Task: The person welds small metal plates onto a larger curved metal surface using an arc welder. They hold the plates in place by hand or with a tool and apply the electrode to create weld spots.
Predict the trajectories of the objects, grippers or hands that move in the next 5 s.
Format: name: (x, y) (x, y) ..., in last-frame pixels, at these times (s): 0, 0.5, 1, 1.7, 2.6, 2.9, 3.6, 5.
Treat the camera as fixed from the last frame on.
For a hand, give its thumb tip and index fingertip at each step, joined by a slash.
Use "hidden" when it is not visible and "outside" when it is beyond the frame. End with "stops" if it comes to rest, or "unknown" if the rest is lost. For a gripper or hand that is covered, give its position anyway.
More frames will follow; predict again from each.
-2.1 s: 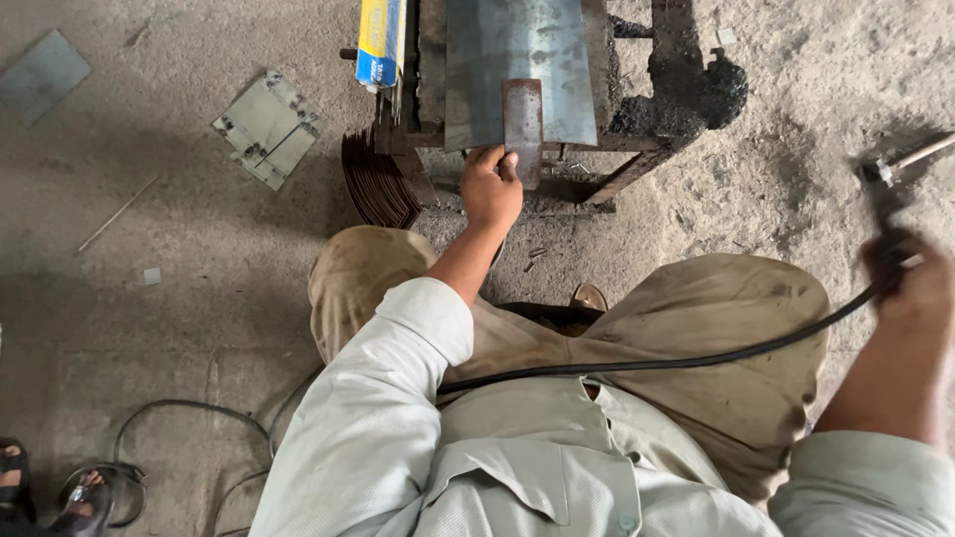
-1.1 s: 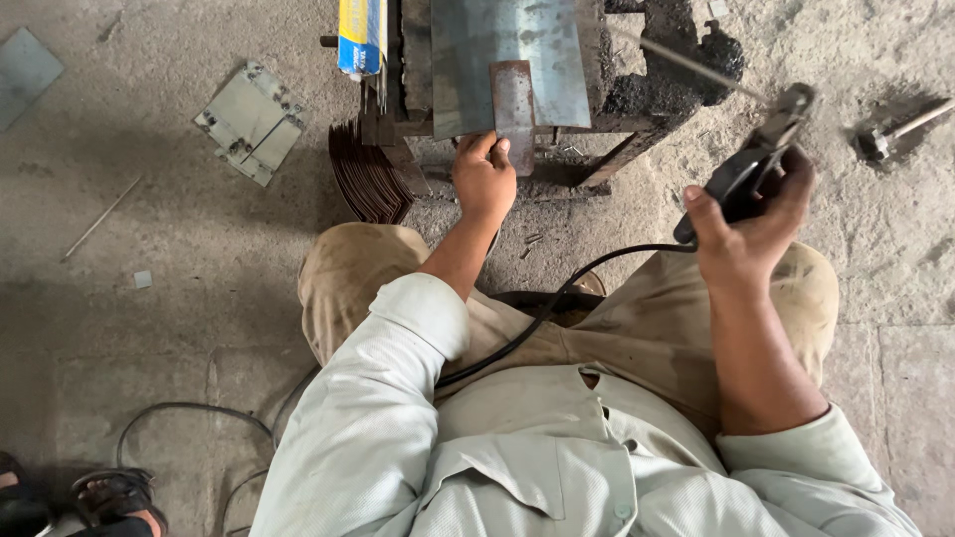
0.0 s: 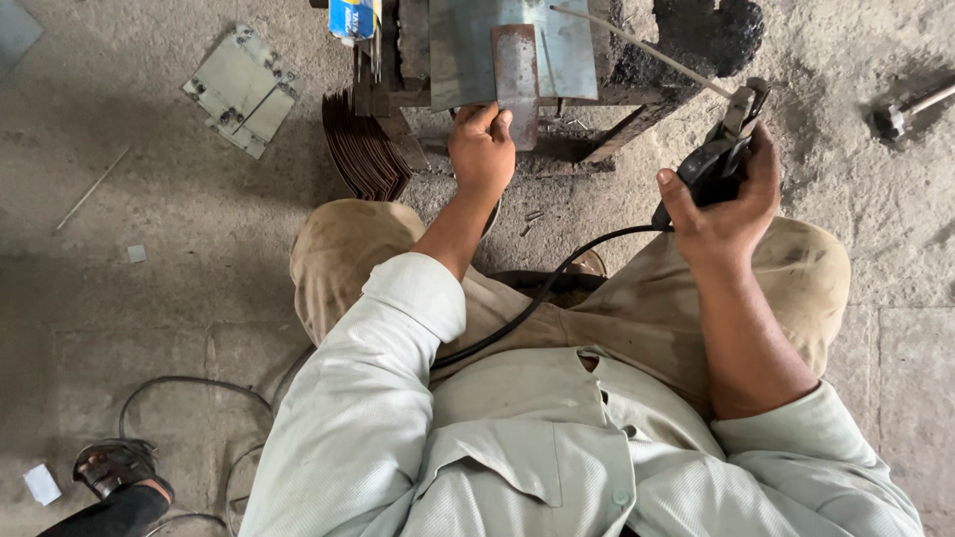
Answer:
black welding electrode holder with rod and cable: (718, 158) (713, 160) (711, 159) (701, 161) (688, 170) (703, 164) stops
right hand: (667, 171)/(742, 130) (661, 175)/(735, 130) (662, 173)/(726, 130) (652, 180)/(723, 132) (640, 187)/(684, 154) (653, 177)/(704, 137) (656, 174)/(705, 132) (658, 168)/(698, 138)

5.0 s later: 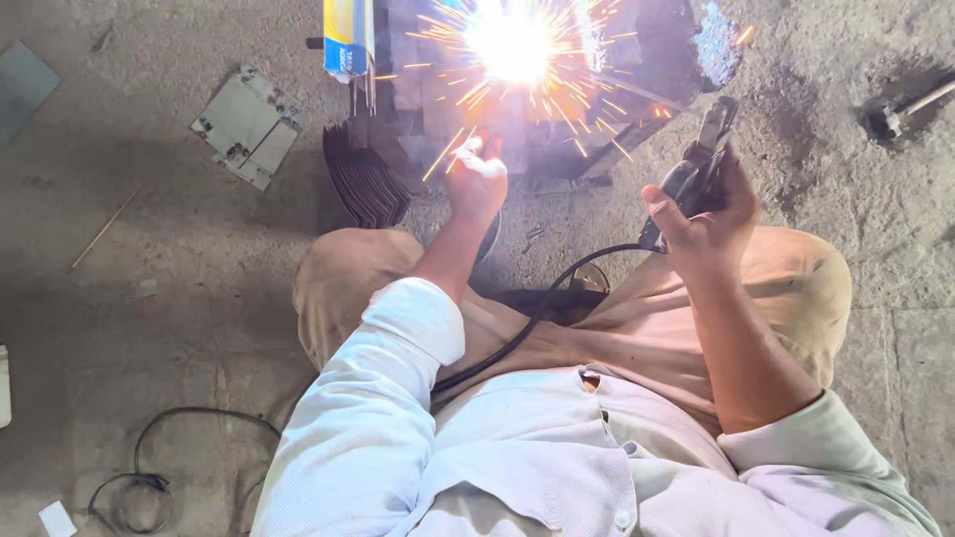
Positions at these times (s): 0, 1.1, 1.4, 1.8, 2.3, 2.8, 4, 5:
black welding electrode holder with rod and cable: (692, 179) (697, 176) (699, 176) (697, 177) (738, 172) (738, 162) (467, 307) (453, 305)
left hand: (498, 139)/(487, 132) (498, 143)/(489, 133) (498, 143)/(487, 132) (497, 141)/(488, 133) (497, 144)/(489, 137) (497, 145)/(485, 143) (516, 153)/(534, 171) (536, 163)/(550, 175)
right hand: (650, 190)/(688, 159) (654, 188)/(688, 164) (657, 186)/(690, 166) (657, 189)/(689, 168) (711, 164)/(738, 153) (726, 162)/(737, 151) (469, 341)/(462, 278) (458, 338)/(453, 278)

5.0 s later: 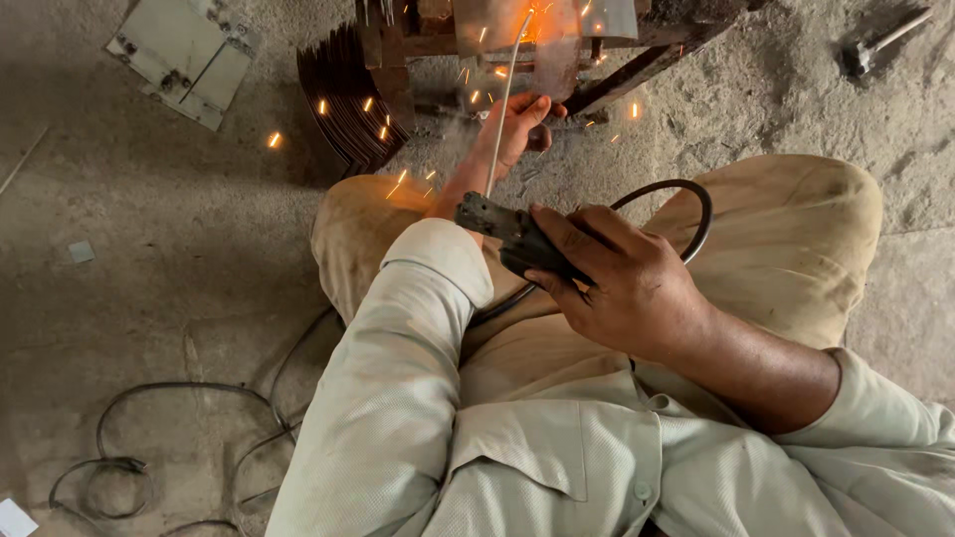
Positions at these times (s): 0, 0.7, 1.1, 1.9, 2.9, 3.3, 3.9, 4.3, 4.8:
black welding electrode holder with rod and cable: (531, 243) (520, 234) (519, 222) (520, 224) (523, 216) (524, 215) (535, 206) (632, 164) (801, 126)
left hand: (544, 100)/(557, 113) (546, 94)/(556, 83) (552, 93)/(565, 101) (555, 95)/(565, 104) (553, 94)/(560, 106) (551, 95)/(556, 109) (541, 100)/(557, 102) (539, 104)/(535, 110) (537, 137)/(509, 134)
right hand: (533, 280)/(535, 212) (529, 265)/(523, 199) (528, 255)/(523, 190) (526, 256)/(522, 189) (537, 255)/(531, 185) (536, 253)/(531, 185) (540, 245)/(541, 171) (626, 196)/(648, 168) (849, 108)/(800, 109)

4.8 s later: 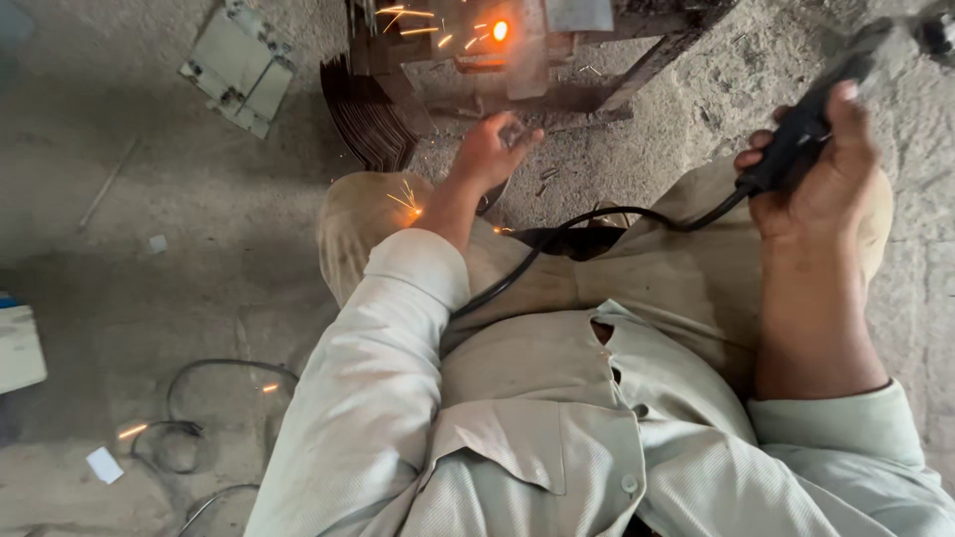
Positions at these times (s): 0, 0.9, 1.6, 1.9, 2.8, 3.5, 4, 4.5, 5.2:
black welding electrode holder with rod and cable: (813, 112) (714, 130) (709, 134) (715, 133) (716, 139) (695, 133) (694, 129) (690, 134) (698, 127)
left hand: (540, 137)/(517, 135) (510, 112)/(479, 126) (509, 110)/(480, 122) (506, 108)/(476, 120) (510, 108)/(479, 120) (510, 112)/(475, 121) (506, 107)/(480, 120) (508, 105)/(479, 118) (512, 104)/(485, 105)
right hand: (864, 89)/(815, 92) (672, 166)/(734, 106) (672, 166)/(726, 105) (678, 167)/(716, 110) (673, 167)/(730, 116) (657, 162)/(719, 104) (659, 160)/(711, 100) (657, 164)/(692, 116) (663, 161)/(715, 101)

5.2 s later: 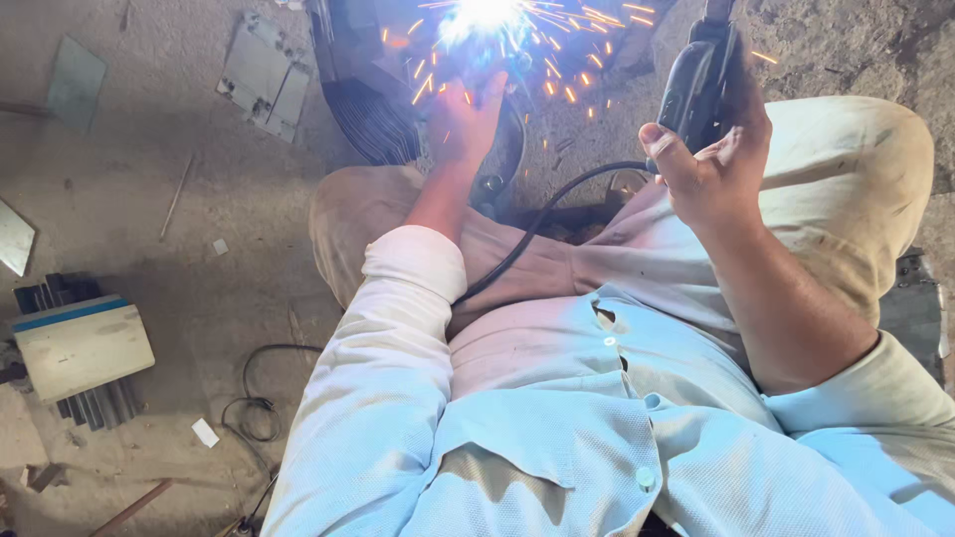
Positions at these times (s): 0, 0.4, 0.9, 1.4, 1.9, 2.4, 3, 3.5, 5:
black welding electrode holder with rod and cable: (695, 82) (692, 80) (712, 77) (737, 36) (445, 159) (433, 120) (436, 106) (440, 99) (440, 95)
left hand: (502, 80)/(480, 84) (501, 80)/(473, 70) (508, 80)/(476, 81) (567, 140)/(541, 120) (576, 120)/(560, 90) (591, 110)/(579, 71) (593, 111)/(585, 71) stops
right hand: (656, 129)/(716, 45) (651, 132)/(695, 51) (665, 124)/(724, 50) (629, 119)/outside (486, 228)/(433, 167) (479, 211)/(429, 123) (478, 196)/(434, 103) (481, 197)/(446, 99) (483, 195)/(441, 93)

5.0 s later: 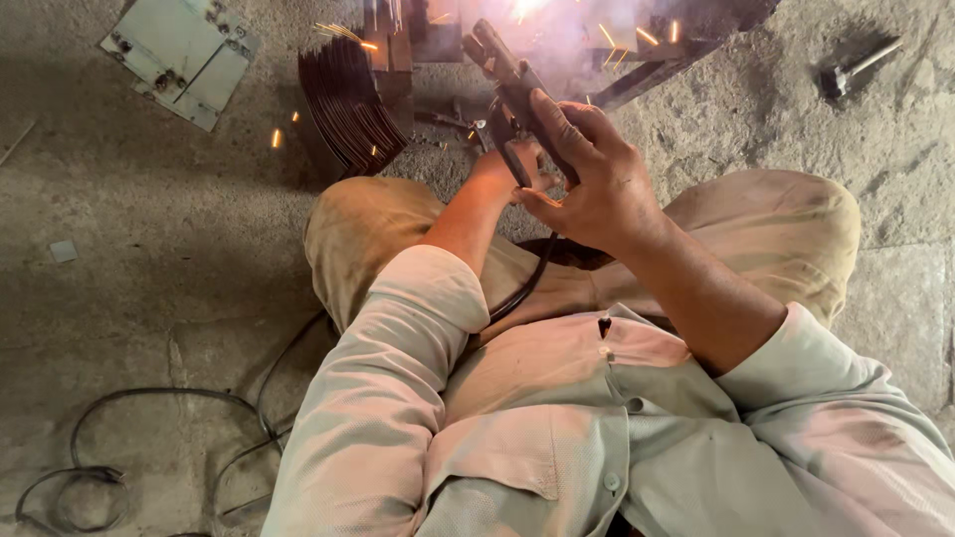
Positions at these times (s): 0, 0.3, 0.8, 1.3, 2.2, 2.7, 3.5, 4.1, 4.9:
black welding electrode holder with rod and cable: (521, 95) (517, 127) (519, 127) (515, 124) (519, 120) (523, 120) (732, 111) (688, 121) (688, 122)
left hand: (571, 154)/(571, 124) (570, 154)/(570, 127) (563, 166)/(561, 142) (557, 169)/(560, 137) (547, 184)/(555, 140) (545, 172)/(551, 123) (489, 213)/(472, 204) (492, 215)/(471, 201) (482, 217)/(461, 204)
right hand: (522, 197)/(537, 92) (525, 216)/(537, 125) (530, 221)/(533, 131) (528, 222)/(534, 128) (529, 219)/(538, 120) (528, 219)/(543, 116) (737, 122)/(739, 100) (653, 148)/(696, 109) (649, 147)/(691, 108)

